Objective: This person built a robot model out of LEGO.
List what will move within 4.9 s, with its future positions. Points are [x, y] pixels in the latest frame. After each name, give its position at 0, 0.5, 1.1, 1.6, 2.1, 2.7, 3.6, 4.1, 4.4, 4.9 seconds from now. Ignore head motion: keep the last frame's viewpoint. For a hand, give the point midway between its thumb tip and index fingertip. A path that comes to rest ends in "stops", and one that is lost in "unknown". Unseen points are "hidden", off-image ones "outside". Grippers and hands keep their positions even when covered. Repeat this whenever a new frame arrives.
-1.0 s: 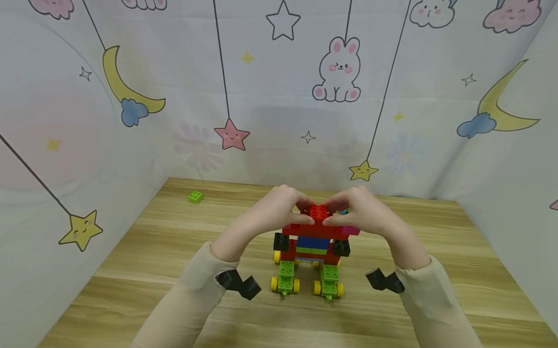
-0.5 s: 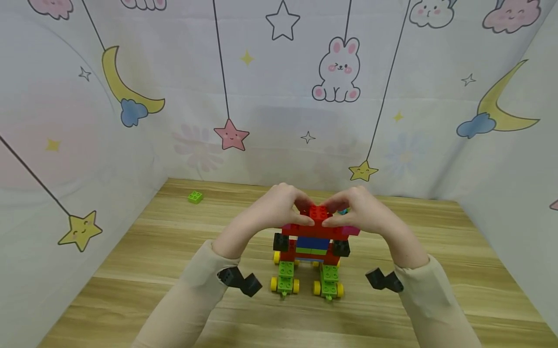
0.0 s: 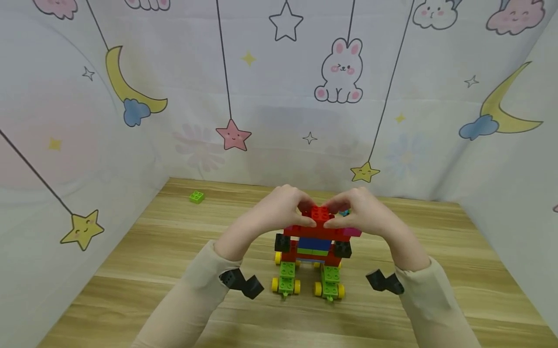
left hand: [312, 218] [312, 218] [288, 190] [223, 167] [200, 177] [196, 187] [197, 193] [197, 195] [197, 196] [202, 195]

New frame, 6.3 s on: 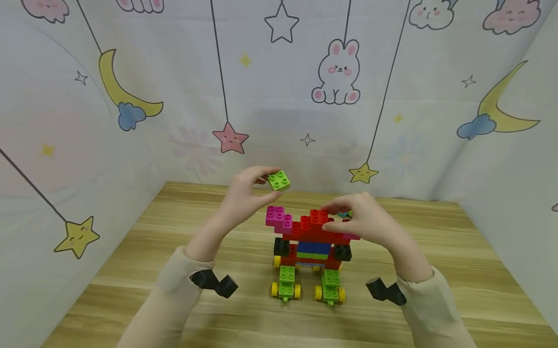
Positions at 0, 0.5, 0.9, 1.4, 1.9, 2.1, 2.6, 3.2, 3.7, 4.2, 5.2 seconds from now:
small lime green square brick: [279, 181] [307, 192] [320, 201] [321, 207] [321, 209] stops
left hand: [276, 182] [301, 193] [314, 201] [313, 206] [312, 208] [311, 209] stops
right hand: [317, 217] [316, 203] [318, 201] [319, 207] [318, 209] stops

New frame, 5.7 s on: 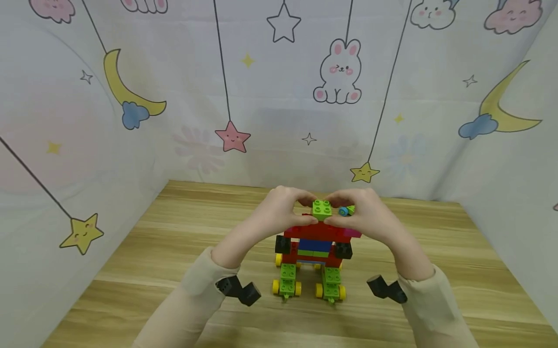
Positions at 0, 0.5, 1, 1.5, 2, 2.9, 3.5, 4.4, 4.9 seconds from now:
green car base with blue wheels: [350, 210] [350, 210] [350, 210] [350, 210] [350, 210] [354, 208] [354, 208] [361, 202] [363, 188]
right hand: [320, 211] [333, 195] [369, 175] [362, 191] [358, 201] [355, 210] [354, 211] [359, 204] [361, 189]

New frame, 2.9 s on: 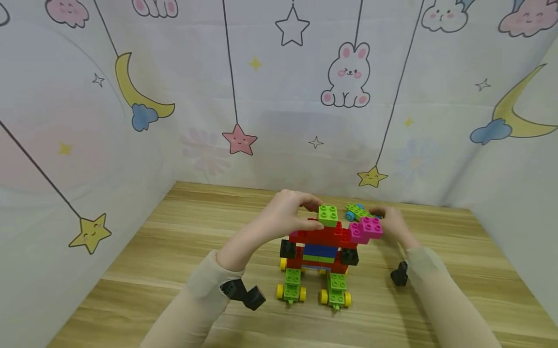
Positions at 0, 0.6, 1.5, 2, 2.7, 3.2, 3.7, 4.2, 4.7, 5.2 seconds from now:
green car base with blue wheels: [362, 214] [362, 213] [369, 207] [372, 193] [357, 178] [339, 192] [333, 201] [331, 204] stops
left hand: [318, 216] [318, 216] [318, 216] [318, 216] [310, 189] [308, 182] [309, 192] [308, 196] stops
right hand: [362, 215] [361, 216] [366, 209] [369, 194] [354, 179] [334, 193] [329, 201] [327, 204] stops

